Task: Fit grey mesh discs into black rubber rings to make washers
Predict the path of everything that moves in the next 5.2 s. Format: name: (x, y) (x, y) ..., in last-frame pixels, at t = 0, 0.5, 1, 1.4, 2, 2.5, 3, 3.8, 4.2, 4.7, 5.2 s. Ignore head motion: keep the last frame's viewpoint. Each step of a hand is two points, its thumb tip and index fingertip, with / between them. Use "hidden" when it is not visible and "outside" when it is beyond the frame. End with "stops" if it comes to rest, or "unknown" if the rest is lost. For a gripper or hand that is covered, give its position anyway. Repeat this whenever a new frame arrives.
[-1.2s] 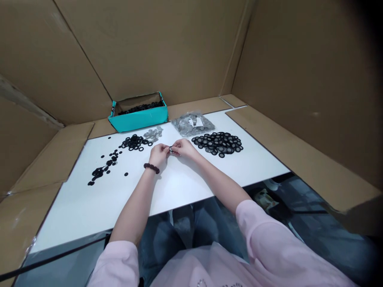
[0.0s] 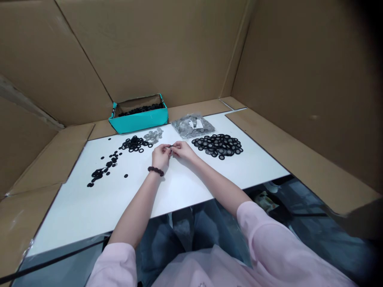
right hand: (171, 149)/(173, 150) (167, 151)/(173, 150) (168, 150)/(172, 150) (169, 148)/(171, 147) (169, 146)/(171, 146) (168, 144)/(168, 142) (170, 144)/(166, 144) (169, 147)/(166, 146) (171, 149)/(167, 148) stops

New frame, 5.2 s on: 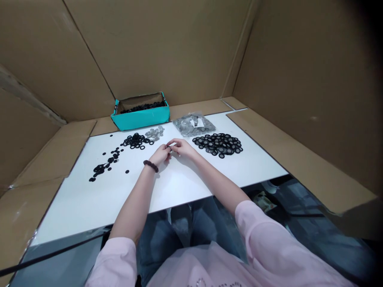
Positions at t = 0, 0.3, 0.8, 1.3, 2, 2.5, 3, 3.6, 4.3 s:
black rubber ring: hidden hidden hidden hidden hidden hidden (131, 140) (148, 137) (169, 146)
grey mesh disc: hidden hidden hidden hidden hidden hidden (161, 127) (170, 144) (173, 147)
left hand: (170, 150)/(171, 150) (169, 149)/(170, 150) (169, 147)/(169, 148) (137, 146)/(133, 141) (135, 145)/(134, 144) (131, 143)/(130, 141) (132, 141)/(131, 139) (148, 138)/(147, 135) (169, 150)/(170, 143)
right hand: (172, 149)/(168, 147) (172, 149)/(168, 148) (175, 145)/(169, 147) (220, 143)/(215, 142) (165, 133)/(162, 131) (161, 130)/(160, 131) (163, 128)/(160, 127) (171, 143)/(171, 140) (172, 147)/(175, 143)

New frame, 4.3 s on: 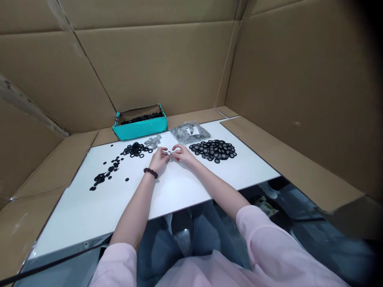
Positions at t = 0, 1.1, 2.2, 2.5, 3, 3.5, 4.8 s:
left hand: (168, 157)/(168, 150) (171, 157)/(171, 158) (167, 155)/(171, 153) (169, 156)/(171, 156) stops
right hand: (171, 155)/(174, 151) (172, 160)/(173, 160) stops

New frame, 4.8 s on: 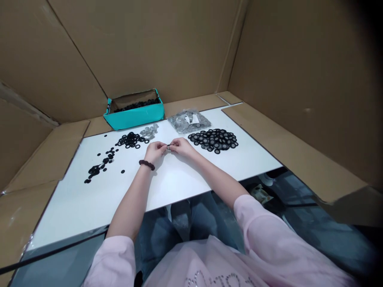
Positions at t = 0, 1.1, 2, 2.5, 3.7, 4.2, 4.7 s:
right hand: (170, 148)/(171, 149) (169, 149)/(169, 150) (167, 150)/(170, 152) (168, 153)/(171, 153) (168, 146)/(171, 146) (169, 142)/(166, 140) (170, 143)/(164, 141)

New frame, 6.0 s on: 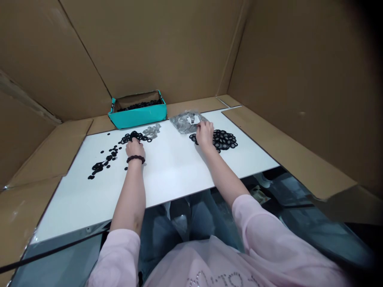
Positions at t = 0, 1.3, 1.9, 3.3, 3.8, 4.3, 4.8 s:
black rubber ring: hidden (143, 140) (150, 138) (172, 146) (173, 146) stops
grey mesh disc: hidden (155, 134) (169, 146) (173, 147) stops
left hand: (141, 144)/(141, 143) (140, 144)/(146, 140) (150, 139)/(153, 136) (173, 149)/(172, 148) (173, 146)/(172, 148) (174, 146)/(173, 148) (173, 145)/(173, 143)
right hand: (200, 128)/(195, 127) (155, 135)/(153, 135) (169, 142)/(170, 141) (172, 150)/(174, 150) (173, 147)/(174, 147) stops

